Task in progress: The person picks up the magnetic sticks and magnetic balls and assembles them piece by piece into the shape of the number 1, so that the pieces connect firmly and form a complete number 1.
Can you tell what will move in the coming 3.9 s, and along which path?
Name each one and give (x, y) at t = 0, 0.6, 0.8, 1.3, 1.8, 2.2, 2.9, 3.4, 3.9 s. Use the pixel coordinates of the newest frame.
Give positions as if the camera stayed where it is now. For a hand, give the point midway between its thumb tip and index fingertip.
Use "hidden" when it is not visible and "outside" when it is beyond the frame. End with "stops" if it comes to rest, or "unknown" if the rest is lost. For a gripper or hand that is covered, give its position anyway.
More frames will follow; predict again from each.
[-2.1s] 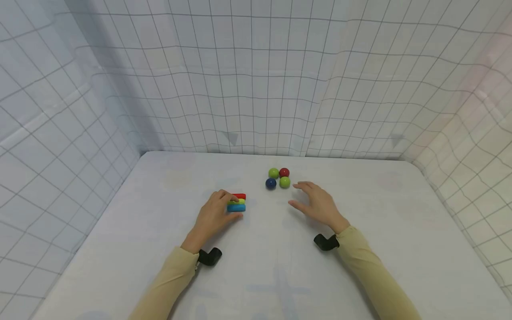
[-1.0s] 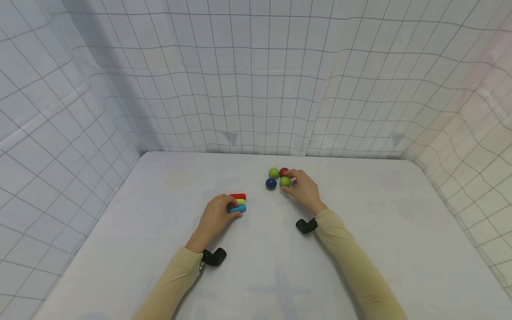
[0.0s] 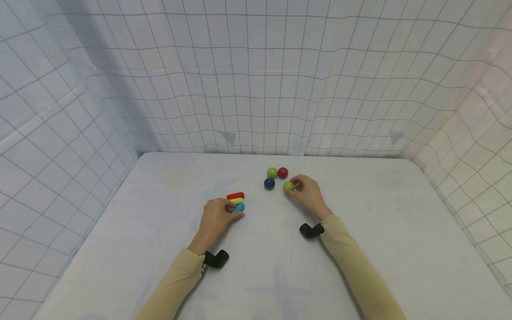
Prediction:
light blue magnetic stick: (238, 209) (247, 208) (253, 207) (267, 204) (274, 203) (277, 202) stops
left hand: (232, 212) (241, 209) (247, 207) (260, 205) (268, 204) (270, 203) stops

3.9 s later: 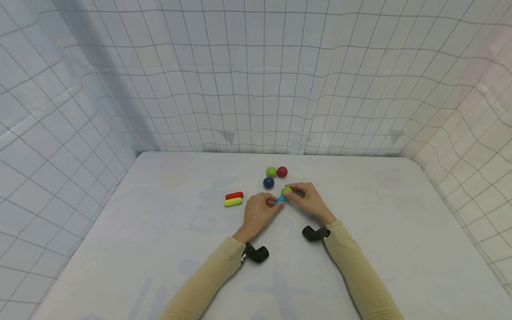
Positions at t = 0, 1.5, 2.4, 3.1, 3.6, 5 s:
dark blue magnetic ball: (269, 182) (269, 182) (269, 182) (268, 184) (267, 188) (268, 200)
left hand: (273, 202) (267, 193) (264, 180) (263, 182) (262, 186) (263, 198)
right hand: (276, 191) (280, 186) (280, 186) (280, 186) (281, 186) (283, 182)

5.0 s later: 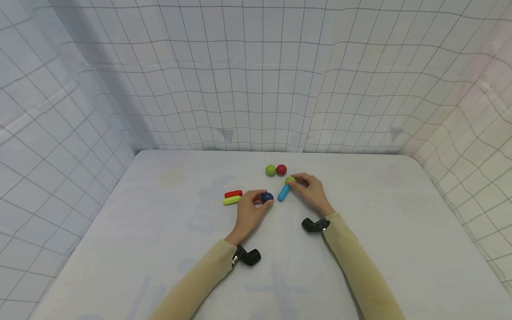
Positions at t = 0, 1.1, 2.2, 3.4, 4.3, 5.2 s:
dark blue magnetic ball: (267, 198) (272, 201) (275, 202) (278, 203) (279, 204) (282, 203)
left hand: (261, 196) (267, 201) (269, 201) (271, 203) stops
right hand: (282, 180) (282, 179) (282, 180) (282, 179) (278, 199) (277, 202)

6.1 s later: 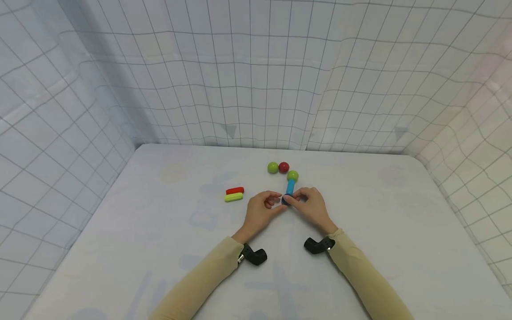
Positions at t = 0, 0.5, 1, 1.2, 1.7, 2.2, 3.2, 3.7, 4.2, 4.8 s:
yellow magnetic stick: (234, 196) (234, 196) (234, 196) (234, 196) (234, 198) (235, 199) (241, 203) (258, 205) (268, 211) (282, 212)

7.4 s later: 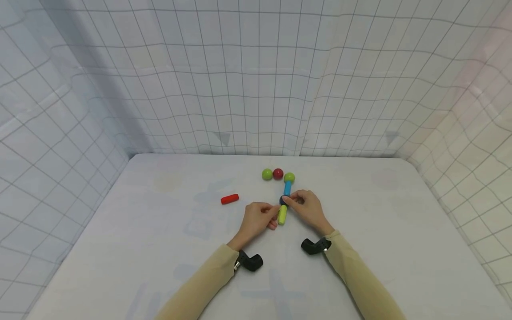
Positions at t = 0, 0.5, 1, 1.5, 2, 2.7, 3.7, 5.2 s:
green magnetic ball: (267, 174) (267, 174) (267, 174) (268, 174) (266, 174) (263, 180) (263, 198) (268, 215)
left hand: (271, 209) (262, 192) (256, 174) (260, 170) (260, 172) (257, 178) (256, 197) (263, 216)

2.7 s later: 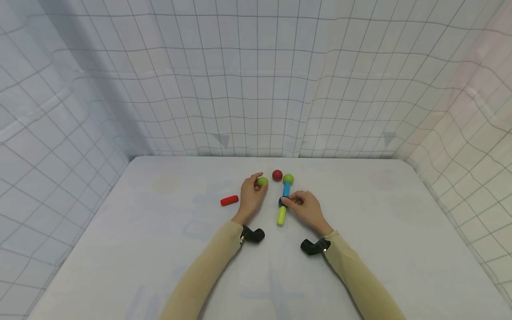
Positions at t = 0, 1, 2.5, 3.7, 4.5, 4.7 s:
green magnetic ball: (262, 181) (262, 199) (267, 216) (276, 221) stops
left hand: (256, 179) (256, 198) (262, 217) (271, 222) stops

